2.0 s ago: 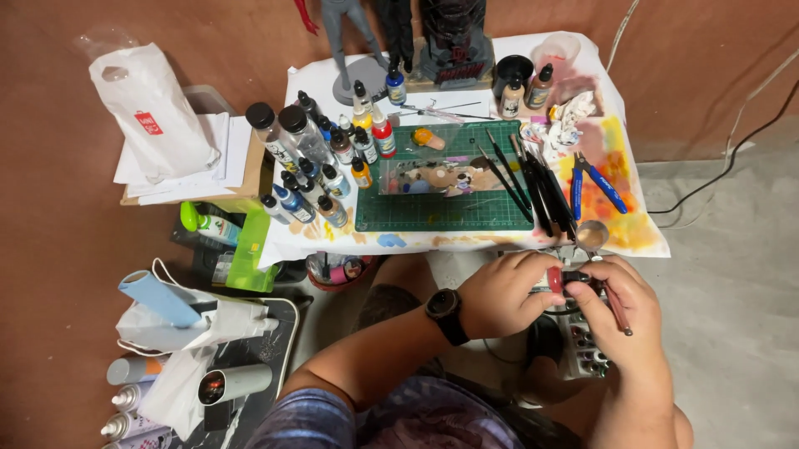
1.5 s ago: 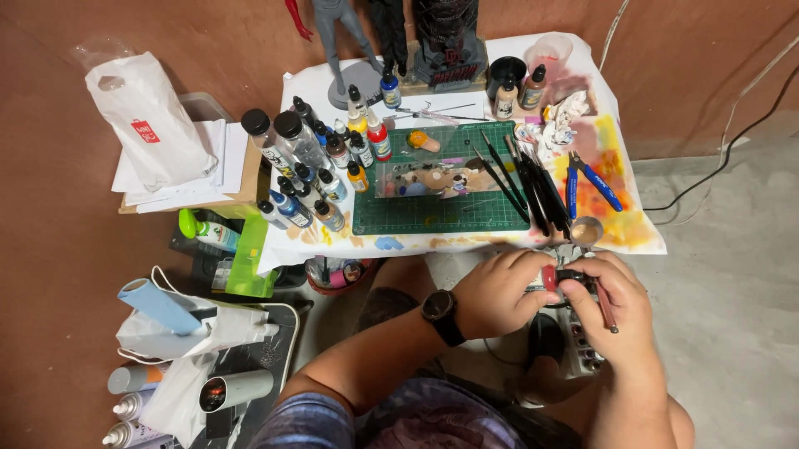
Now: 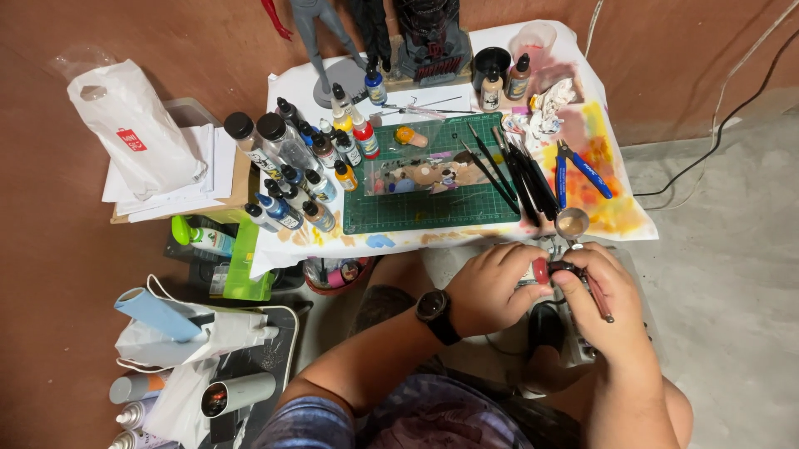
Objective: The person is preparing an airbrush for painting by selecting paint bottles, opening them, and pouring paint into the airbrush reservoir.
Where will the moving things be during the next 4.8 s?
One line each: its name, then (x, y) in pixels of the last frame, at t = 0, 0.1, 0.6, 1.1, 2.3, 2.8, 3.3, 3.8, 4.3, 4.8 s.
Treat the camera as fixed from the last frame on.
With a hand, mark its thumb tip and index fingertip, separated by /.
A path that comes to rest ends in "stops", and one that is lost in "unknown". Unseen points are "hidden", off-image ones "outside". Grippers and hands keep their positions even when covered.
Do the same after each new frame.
red paint dropper bottle: (533, 272) (529, 273) (528, 273) (529, 270) (525, 226) (578, 215) (608, 215) stops
left hand: (549, 288)/(544, 252) (545, 286)/(541, 254) (546, 287)/(542, 253) (544, 286)/(541, 252) (533, 243)/(540, 207) (565, 211)/(595, 196) (585, 213)/(616, 204) (579, 209)/(610, 201) (584, 205)/(610, 200) (579, 202)/(613, 199)

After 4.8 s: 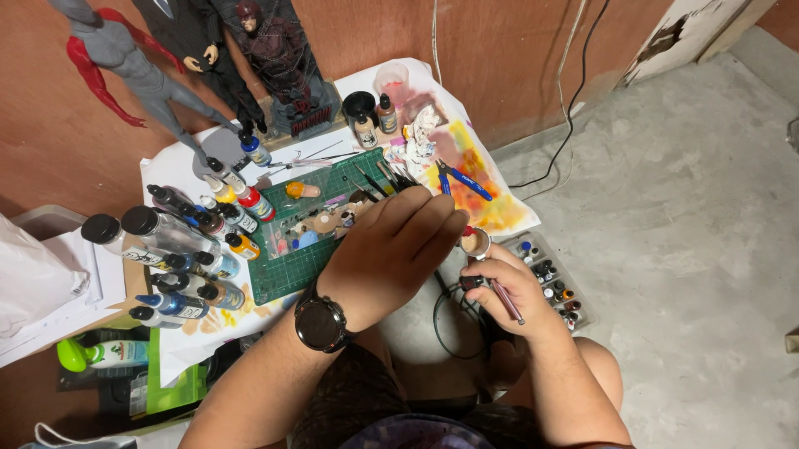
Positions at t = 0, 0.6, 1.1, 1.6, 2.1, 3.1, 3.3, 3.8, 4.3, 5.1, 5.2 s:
metal airbrush with red handle: (487, 274) (488, 274) (487, 274) (489, 273) (506, 287) (473, 289) (474, 290) (470, 288) (467, 279) (601, 235) (613, 231)
red paint dropper bottle: (466, 231) (465, 231) (464, 230) (453, 231) (429, 291) (432, 307) (430, 307) (428, 307) (428, 298) (328, 165) (327, 139)
small black pointed bottle cap: (471, 282) (472, 282) (473, 282) (473, 281) (482, 293) (460, 297) (457, 297) (454, 296) (452, 289) (328, 153) (324, 123)
left hand: (441, 226)/(463, 218) (443, 226)/(462, 217) (451, 234)/(461, 215) (441, 229)/(457, 213) (438, 302)/(442, 274) (441, 307)/(450, 290) (439, 305)/(445, 288) (435, 310)/(438, 289) (437, 306)/(433, 275) (336, 172)/(337, 152) (334, 147)/(329, 129)
right hand: (463, 292)/(463, 273) (464, 291)/(464, 271) (464, 292)/(464, 271) (463, 290)/(463, 269) (480, 304)/(478, 281) (455, 308)/(454, 289) (453, 304)/(450, 291) (451, 304)/(449, 292) (453, 294)/(448, 284) (615, 239)/(591, 247) (607, 224)/(590, 238)

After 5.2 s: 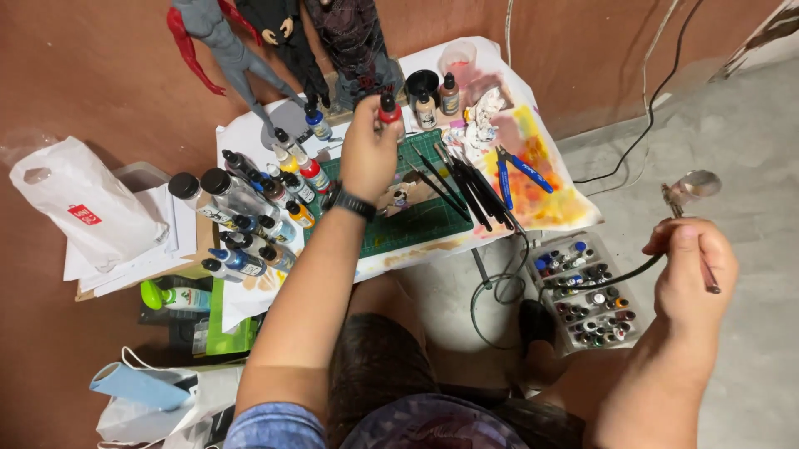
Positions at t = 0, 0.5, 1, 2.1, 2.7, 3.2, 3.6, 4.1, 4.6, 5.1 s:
metal airbrush with red handle: (690, 234) (662, 229) (644, 239) (621, 237) (610, 253) (612, 248) (608, 259) (594, 240) (613, 229) (614, 230)
red paint dropper bottle: (388, 116) (394, 110) (306, 233) (300, 240) stops
small black pointed bottle cap: (387, 100) (395, 98) (301, 227) (289, 233) stops
left hand: (396, 124)/(392, 106) (400, 115)/(399, 107) (313, 238)/(303, 223) (360, 274)/(360, 267) (401, 359)/(409, 346) stops
right hand: (684, 226)/(661, 240) (651, 218)/(631, 229) (652, 239)/(628, 245) (608, 232)/(596, 244) (604, 252)/(576, 255) (606, 246)/(580, 243) (608, 263)/(579, 271) (589, 242)/(572, 259) (600, 224)/(589, 232) (604, 226)/(597, 230)

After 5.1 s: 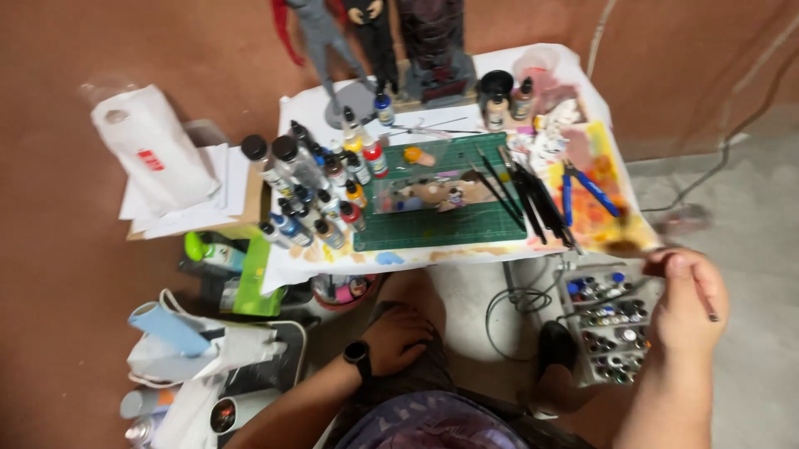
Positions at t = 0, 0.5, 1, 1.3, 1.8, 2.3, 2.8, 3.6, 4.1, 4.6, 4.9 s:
metal airbrush with red handle: (684, 264) (679, 279) (677, 274) (687, 274) (668, 276) (636, 303) (649, 294) (669, 284) (652, 306) (621, 325) (603, 329)
large clear bottle with yellow-marked label and black cap: (268, 168) (268, 168) (268, 168) (271, 170) (136, 172) (462, 292) (495, 254) (218, 163) (269, 163) (264, 172) (264, 172)
left hand: (426, 347)/(434, 339) (433, 359)/(436, 353) (252, 168)/(226, 131) (279, 183)/(273, 154) (167, 186)/(140, 162) (475, 321)/(480, 268) (474, 231)/(518, 220) (225, 166)/(207, 147) (280, 177)/(271, 150) (268, 172)/(253, 140) (297, 161)/(277, 149)
right hand: (674, 258)/(664, 262) (673, 278)/(658, 278) (663, 266)/(650, 274) (672, 266)/(659, 268) (658, 276)/(642, 276) (621, 314)/(603, 299) (634, 297)/(616, 286) (659, 278)/(641, 279) (644, 297)/(628, 303) (620, 323)/(603, 322) (603, 326)/(578, 325)

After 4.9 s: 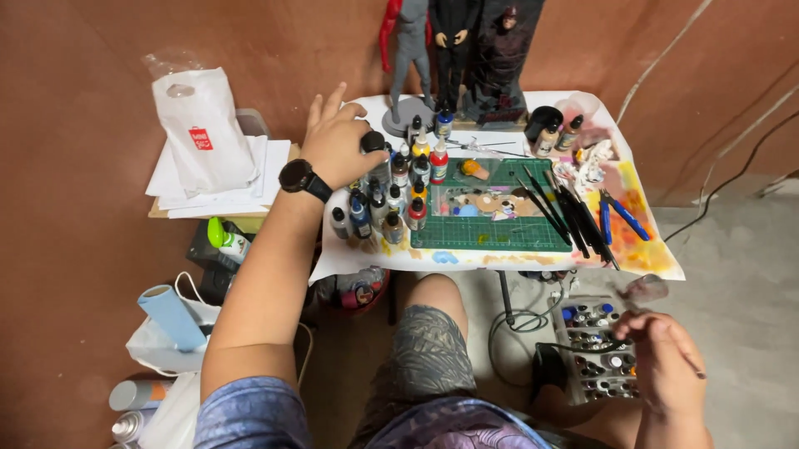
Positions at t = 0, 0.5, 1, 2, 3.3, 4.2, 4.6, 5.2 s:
metal airbrush with red handle: (658, 329) (651, 325) (640, 327) (597, 352) (636, 367) (639, 339) (645, 354) (660, 337)
large clear plastic bottle: (376, 161) (375, 124) (493, 294) (529, 356) (553, 395) (574, 352) (580, 371) (569, 354)
wide black screw cap: (372, 142) (362, 98) (488, 271) (570, 361) (611, 387) (614, 346) (618, 363) (641, 348)
left hand: (387, 156)/(364, 143) (385, 111)/(365, 92) (503, 293)/(505, 269) (547, 361)/(546, 333) (559, 423)/(582, 411) (599, 385)/(600, 337) (588, 407)/(602, 371) (582, 393)/(597, 343)
right hand: (657, 327)/(634, 326) (641, 321)/(626, 323) (632, 327)/(614, 327) (562, 375)/(577, 346) (617, 412)/(602, 367) (596, 349)/(624, 345) (606, 373)/(617, 354) (632, 365)/(620, 334)

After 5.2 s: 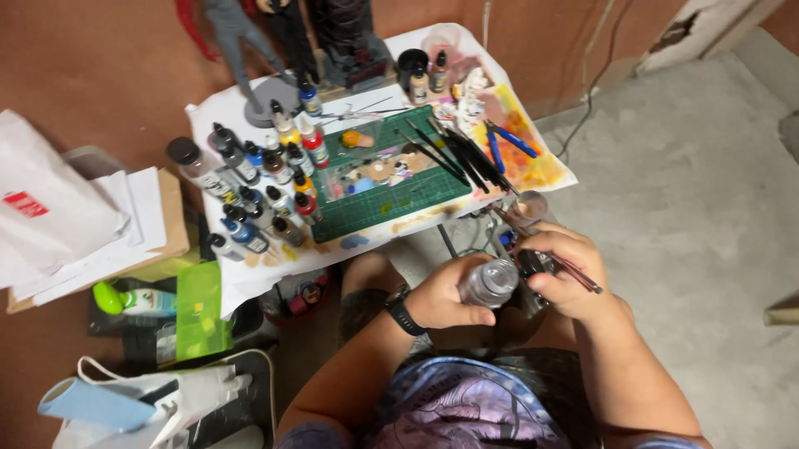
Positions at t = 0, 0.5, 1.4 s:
metal airbrush with red handle: (546, 247) (543, 260) (532, 266)
large clear plastic bottle: (487, 286) (465, 244) (421, 166)
wide black screw cap: (533, 263) (528, 276) (519, 280)
left hand: (500, 321)/(502, 269) (485, 272)/(474, 222) (437, 177)/(427, 149)
right hand: (526, 284)/(516, 255) (512, 287)/(521, 265) (509, 287)/(511, 273)

